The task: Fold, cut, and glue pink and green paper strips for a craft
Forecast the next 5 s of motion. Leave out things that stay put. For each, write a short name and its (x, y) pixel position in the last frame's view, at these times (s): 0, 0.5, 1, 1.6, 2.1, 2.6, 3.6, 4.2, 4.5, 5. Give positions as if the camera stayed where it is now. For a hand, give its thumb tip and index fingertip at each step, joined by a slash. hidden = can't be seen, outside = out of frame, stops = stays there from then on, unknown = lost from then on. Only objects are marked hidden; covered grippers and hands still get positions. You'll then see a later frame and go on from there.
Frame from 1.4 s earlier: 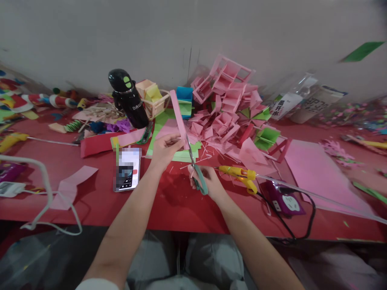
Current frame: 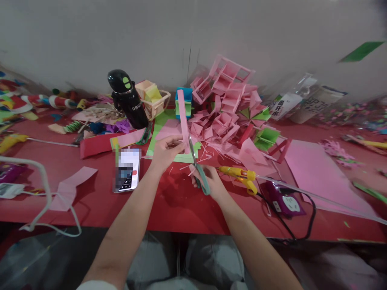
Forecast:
long pink paper strip: (184, 122) (190, 128) (189, 130) (186, 131) (181, 136) (179, 134) (183, 140) stops
left hand: (188, 145)/(185, 138) (194, 151)/(189, 146) (194, 151)/(188, 147) (193, 151)/(186, 148) (186, 143)/(182, 145) (184, 142)/(180, 145) (188, 146)/(183, 149) stops

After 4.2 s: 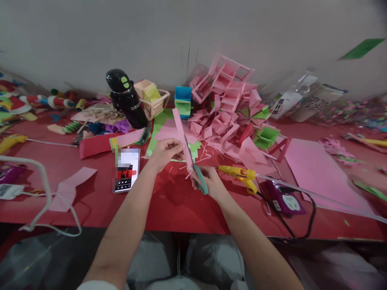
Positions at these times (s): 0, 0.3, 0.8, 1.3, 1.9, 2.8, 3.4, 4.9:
long pink paper strip: (183, 141) (183, 141) (182, 140) (185, 143) (187, 146) (182, 148) (183, 148) (171, 135)
teal-handled scissors: (195, 166) (194, 166) (195, 166) (196, 165) (197, 166) (194, 168) (194, 168) (207, 158)
left hand: (188, 146)/(183, 150) (188, 146)/(183, 150) (186, 144)/(181, 148) (189, 148)/(184, 151) (192, 153)/(186, 154) (183, 143)/(178, 146) (182, 142)/(178, 146) (173, 134)/(170, 140)
right hand: (187, 169)/(194, 181) (186, 169)/(194, 181) (188, 170)/(193, 181) (187, 170)/(193, 179) (188, 169)/(193, 179) (186, 172)/(191, 182) (186, 173)/(191, 182) (197, 161)/(196, 167)

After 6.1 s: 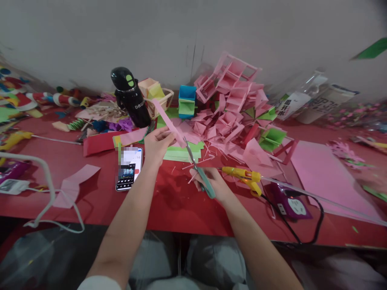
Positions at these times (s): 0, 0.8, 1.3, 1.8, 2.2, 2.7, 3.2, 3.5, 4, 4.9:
long pink paper strip: (169, 123) (169, 120) (172, 118) (171, 118) (173, 118) (175, 119) (176, 119) (171, 114) (169, 117) (182, 130)
teal-handled scissors: (197, 168) (196, 167) (195, 167) (199, 167) (197, 167) (196, 166) (197, 166) (203, 158) (191, 139) (192, 145)
left hand: (176, 134)/(172, 128) (176, 133)/(171, 126) (178, 133)/(173, 126) (177, 131)/(172, 126) (179, 132)/(174, 127) (181, 134)/(176, 128) (181, 134)/(176, 129) (175, 137)/(176, 129) (170, 131)/(175, 134) (183, 140)/(182, 146)
right hand: (189, 172)/(197, 184) (188, 172)/(196, 183) (188, 172)/(197, 185) (190, 171)/(198, 182) (189, 172)/(199, 183) (189, 171)/(197, 182) (190, 170)/(198, 182) (195, 161)/(205, 170) (195, 134)/(192, 134) (200, 161)/(197, 165)

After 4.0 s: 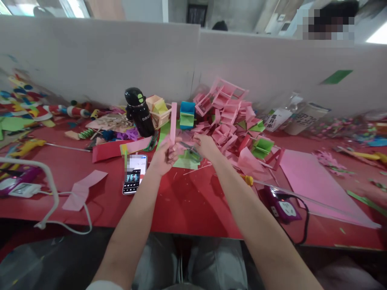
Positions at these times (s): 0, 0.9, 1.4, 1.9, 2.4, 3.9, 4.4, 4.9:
long pink paper strip: (173, 128) (184, 139) (197, 146) (199, 156) (200, 156) (193, 154) (196, 158) (202, 160)
left hand: (174, 140)/(178, 142) (184, 148)/(184, 154) (192, 153)/(191, 162) (195, 159)/(195, 159) (185, 153)/(184, 159) (191, 157)/(189, 162) (200, 162)/(197, 160) (203, 162)/(201, 157)
right hand: (194, 143)/(192, 144) (200, 167)/(197, 170) (197, 154)/(193, 155) (197, 155)/(197, 159) (199, 153)/(200, 160) (193, 169)/(193, 168) (211, 193)/(208, 195) (202, 189)/(205, 188)

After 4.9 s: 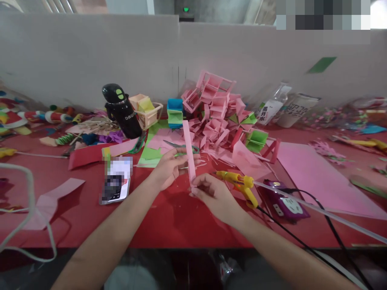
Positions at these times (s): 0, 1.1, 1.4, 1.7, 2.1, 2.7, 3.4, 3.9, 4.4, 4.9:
long pink paper strip: (190, 155) (192, 149) (192, 149) (195, 149) (194, 149) (188, 160) (182, 166) (180, 180) (176, 193) (176, 192)
left hand: (191, 158)/(189, 152) (201, 166)/(195, 157) (201, 164)/(196, 157) (203, 167)/(198, 158) (202, 167)/(198, 158) (191, 155)/(189, 152) (183, 151)/(177, 151) (152, 152)/(153, 149) (161, 154)/(163, 151) (165, 162)/(167, 160)
right hand: (192, 189)/(195, 188) (192, 179)/(192, 179) (192, 176)/(193, 178) (194, 172)/(197, 182) (192, 173)/(196, 182) (189, 181)/(196, 189) (186, 185)/(192, 196) (199, 187)/(197, 192) (201, 196)/(196, 191) (195, 201)/(186, 195)

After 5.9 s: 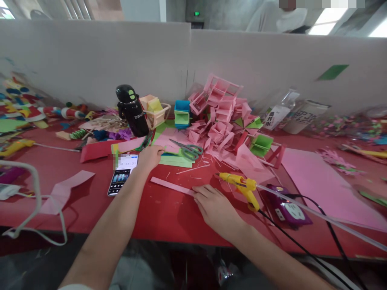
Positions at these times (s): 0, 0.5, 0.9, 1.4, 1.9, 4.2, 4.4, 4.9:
teal-handled scissors: (187, 148) (187, 148) (187, 148) (180, 144) (183, 144) hidden hidden hidden
large green paper sheet: (171, 153) (170, 153) (171, 151) (166, 148) (159, 146) (150, 145) (172, 139) (180, 141)
flat pink paper piece: (170, 143) (170, 141) (171, 141) (167, 139) (164, 136) hidden hidden hidden
left hand: (161, 151)/(165, 151) (162, 148)/(165, 145) (161, 147)/(166, 145) (160, 144)/(166, 143) (152, 140)/(160, 142) (142, 137)/(164, 136) (139, 126)/(154, 129) (159, 150)/(156, 136)
right hand: (200, 199)/(190, 196) (199, 200)/(190, 195) (197, 194)/(191, 192) (180, 150)/(175, 149) (179, 144)/(180, 145) (189, 152)/(194, 147) (204, 147)/(212, 144) (207, 147)/(213, 152)

